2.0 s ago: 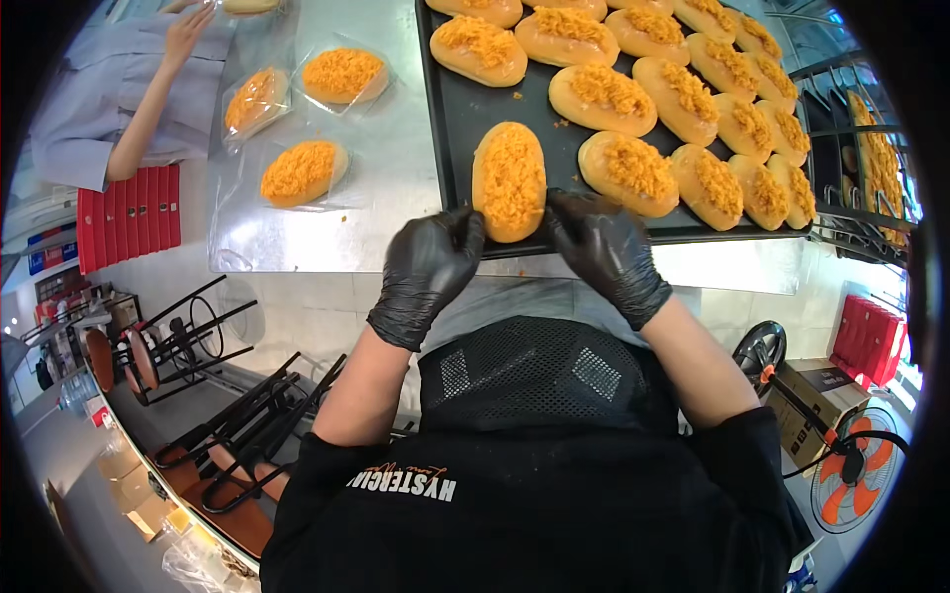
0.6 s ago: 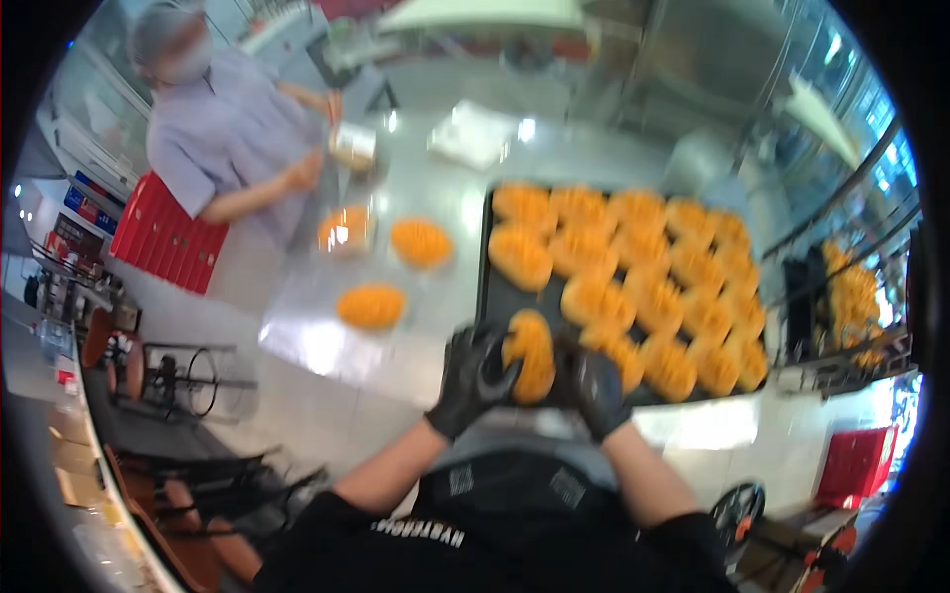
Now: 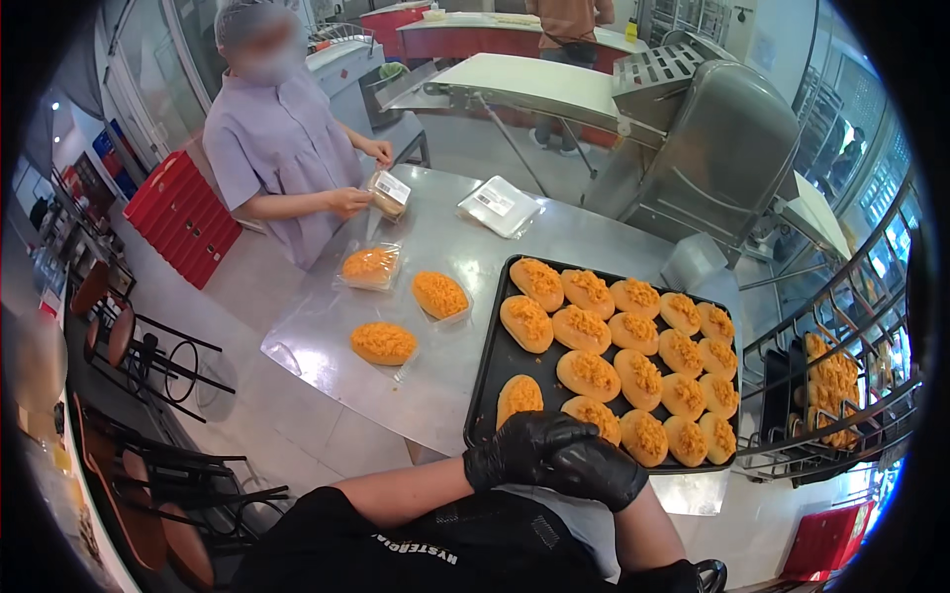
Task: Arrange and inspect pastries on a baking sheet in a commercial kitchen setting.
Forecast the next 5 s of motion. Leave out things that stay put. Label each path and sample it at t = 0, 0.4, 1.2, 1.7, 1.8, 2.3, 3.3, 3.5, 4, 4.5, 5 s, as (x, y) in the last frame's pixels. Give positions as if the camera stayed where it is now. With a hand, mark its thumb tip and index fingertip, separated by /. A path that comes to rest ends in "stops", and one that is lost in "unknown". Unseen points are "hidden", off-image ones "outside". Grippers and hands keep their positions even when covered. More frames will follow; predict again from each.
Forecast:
left hand: (571, 469)/(594, 430) (512, 396)/(519, 380) (534, 398)/(532, 387) (532, 387)/(531, 377) (532, 385)/(534, 376) (507, 398)/(509, 383) (511, 390)/(516, 372) (509, 384)/(514, 370) (508, 380)/(513, 368) stops
right hand: (536, 464)/(530, 448) (602, 408)/(603, 396) (541, 432)/(544, 419) (539, 434)/(539, 420) (544, 431)/(544, 416) (544, 425)/(542, 407) (542, 404)/(537, 383) (542, 403)/(535, 384) (545, 402)/(541, 382) (545, 394)/(544, 375) (553, 421)/(553, 411)

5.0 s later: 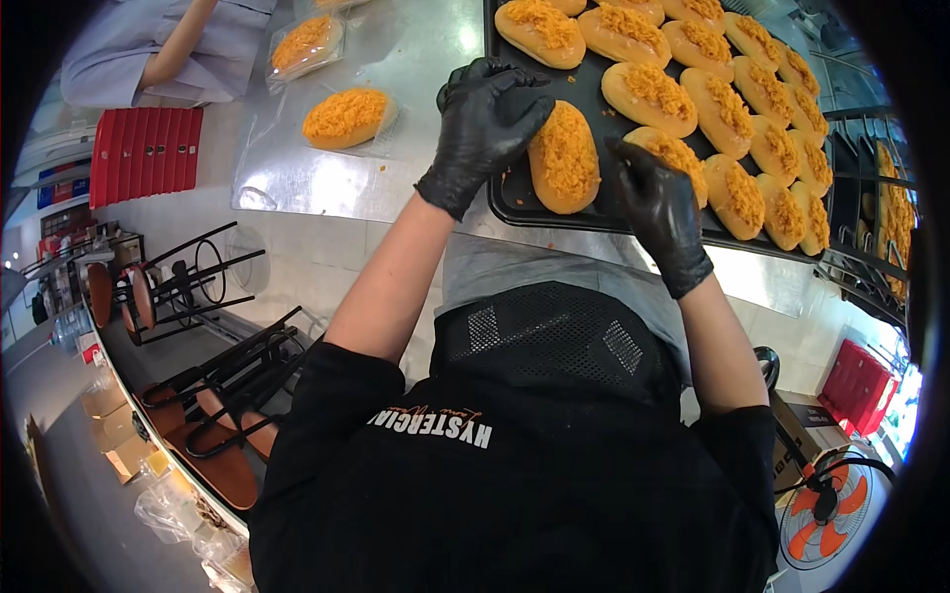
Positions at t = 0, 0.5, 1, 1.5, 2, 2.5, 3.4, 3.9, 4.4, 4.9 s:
left hand: (543, 110)/(540, 87) (556, 178)/(571, 149) (560, 191)/(580, 163) (562, 195)/(580, 168) (550, 185)/(554, 155) (528, 181)/(519, 170) (555, 198)/(555, 180) (563, 200)/(564, 173) (560, 198)/(567, 171) (558, 193)/(574, 171)
right hand: (616, 167)/(612, 152) (605, 193)/(608, 186) (596, 190)/(600, 176) (597, 189)/(601, 186) (610, 189)/(614, 185) (602, 197)/(604, 186) (591, 208)/(593, 192) (593, 201)/(600, 184) (593, 194)/(600, 182) (601, 194)/(606, 180)

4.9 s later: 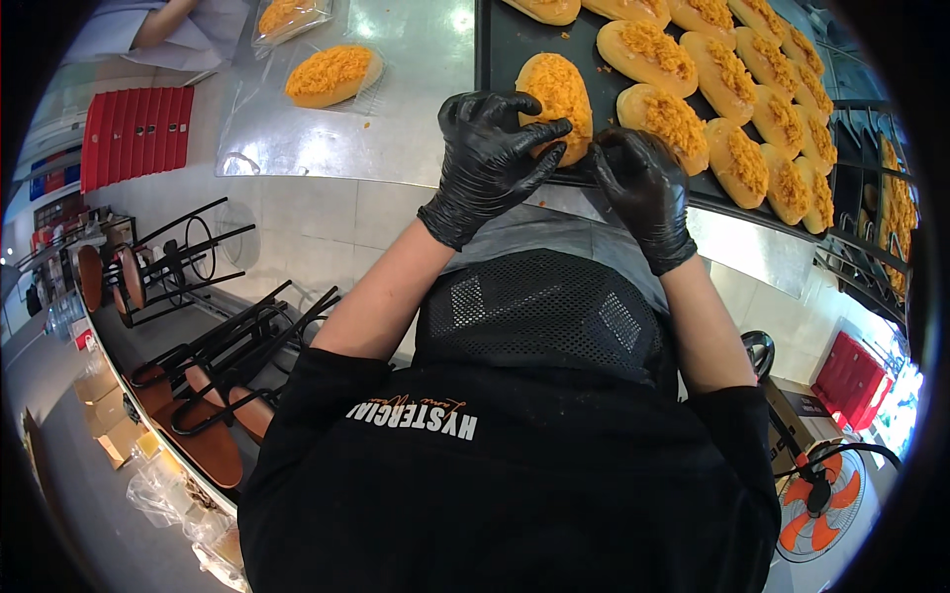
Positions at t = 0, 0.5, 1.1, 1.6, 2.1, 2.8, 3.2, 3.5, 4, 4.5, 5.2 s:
left hand: (550, 149)/(567, 124) (540, 144)/(545, 125) (551, 134)/(545, 110) (535, 128)/(522, 91) (541, 112)/(527, 65) (535, 109)/(527, 65) (541, 111)/(536, 72) (546, 102)/(540, 64) (534, 90)/(521, 60) (531, 111)/(533, 84) (471, 119)/(467, 114)
right hand: (596, 150)/(601, 136) (596, 150)/(596, 133) (595, 144)/(599, 137) (592, 144)/(603, 144) (586, 131)/(586, 115) (611, 128)/(612, 106) (600, 125)/(599, 98) (585, 122)/(580, 95) (585, 108)/(581, 89) (613, 135)/(611, 117) (596, 167)/(595, 161)

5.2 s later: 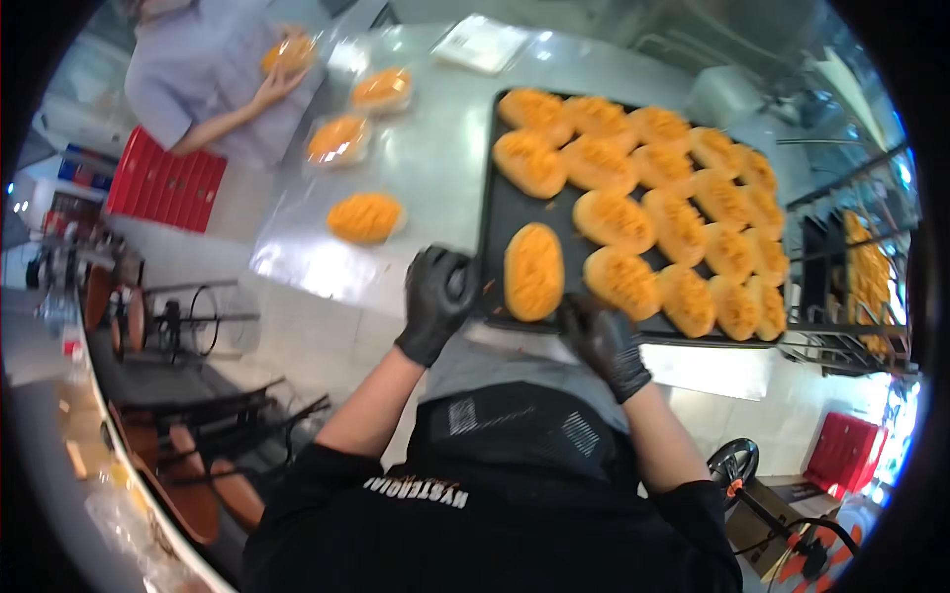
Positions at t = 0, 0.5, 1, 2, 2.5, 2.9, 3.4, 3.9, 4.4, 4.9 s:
oval bun with orange floss topping: (533, 271) (533, 271) (533, 271) (533, 271) (533, 271) (533, 272) (542, 263) (534, 263) (564, 303) (567, 312)
left hand: (468, 276)/(466, 271) (515, 259)/(516, 240) (569, 228)/(630, 177) (574, 319)/(594, 298) (500, 296)/(505, 282) (500, 277)/(493, 257) (510, 266)/(507, 237) (540, 293)/(525, 243) (541, 328)/(539, 283) (544, 346)/(547, 299)
right hand: (565, 316)/(565, 310) (576, 287)/(586, 245) (575, 273)/(586, 218) (520, 336)/(503, 305) (543, 342)/(550, 298) (575, 281)/(571, 271) (577, 267)/(560, 259) (599, 276)/(565, 265) (600, 291)/(575, 241) (585, 327)/(553, 277)

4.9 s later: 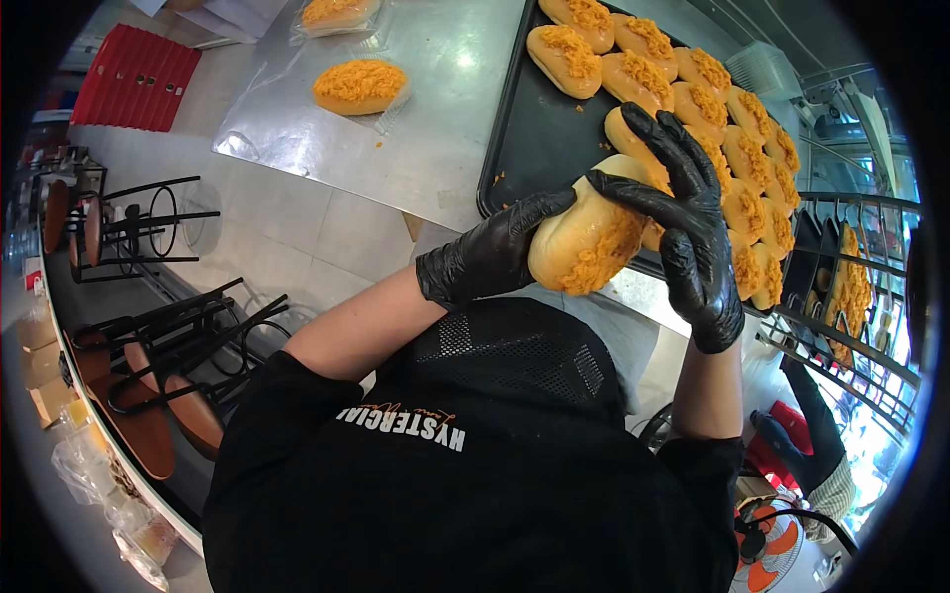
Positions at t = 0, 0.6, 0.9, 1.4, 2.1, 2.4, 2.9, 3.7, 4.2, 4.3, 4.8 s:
oval bun with orange floss topping: (591, 225) (587, 224) (586, 220) (580, 197) (592, 203) (587, 187) (575, 174) stops
left hand: (558, 258)/(575, 206) (559, 248)/(561, 203) (563, 248)/(562, 191) (599, 256)/(604, 180) (604, 260)/(619, 188) (597, 237)/(595, 174) (598, 227)/(600, 160) (600, 213)/(602, 156) (598, 220)/(572, 147) (596, 221)/(574, 152) (589, 230)/(564, 155)
right hand: (652, 244)/(600, 180) (723, 220)/(632, 153) (748, 215)/(646, 158) (718, 281)/(701, 224) (652, 243)/(677, 189) (630, 256)/(676, 212) (598, 296)/(633, 221) (625, 326)/(639, 222) (627, 272)/(637, 223) (623, 259)/(634, 227) (623, 254)/(632, 237)

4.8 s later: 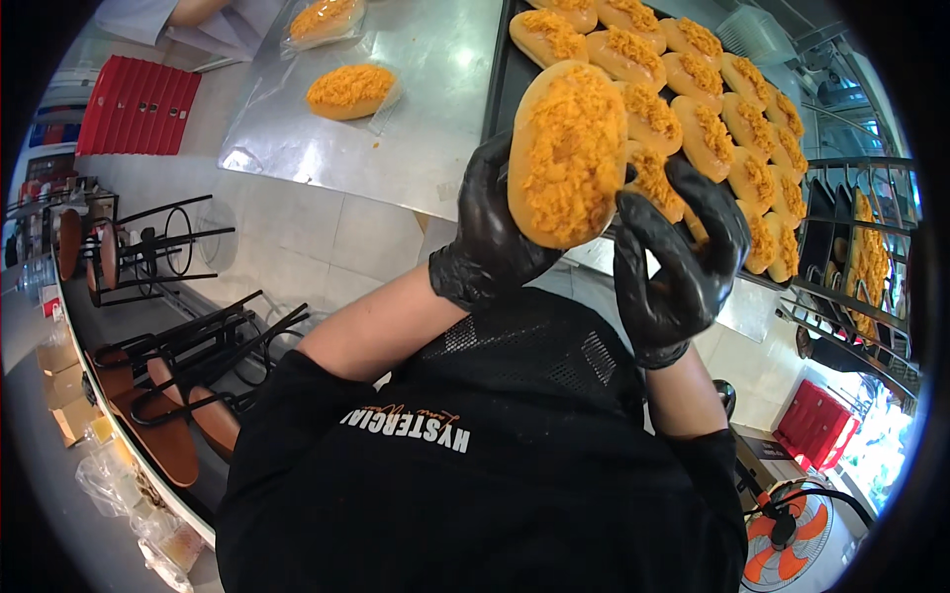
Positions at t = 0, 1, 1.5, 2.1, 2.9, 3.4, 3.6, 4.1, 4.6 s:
oval bun with orange floss topping: (567, 154) (588, 175) (609, 189) (626, 185) (642, 178) (634, 167) (632, 166) (620, 161) (617, 178)
left hand: (586, 208)/(547, 132) (608, 229)/(571, 145) (615, 231)/(600, 167) (626, 220)/(634, 171) (629, 226)/(636, 176) (624, 214)/(635, 169) (616, 218)/(618, 166) (607, 205)/(606, 151) (635, 229)/(637, 153)
right hand: (617, 226)/(624, 206) (649, 234)/(665, 209) (648, 219)/(726, 173) (668, 216)/(716, 207) (656, 201)/(673, 115) (622, 166)/(640, 93) (639, 162)/(646, 92) (606, 141)/(614, 77) (719, 230)/(708, 227)

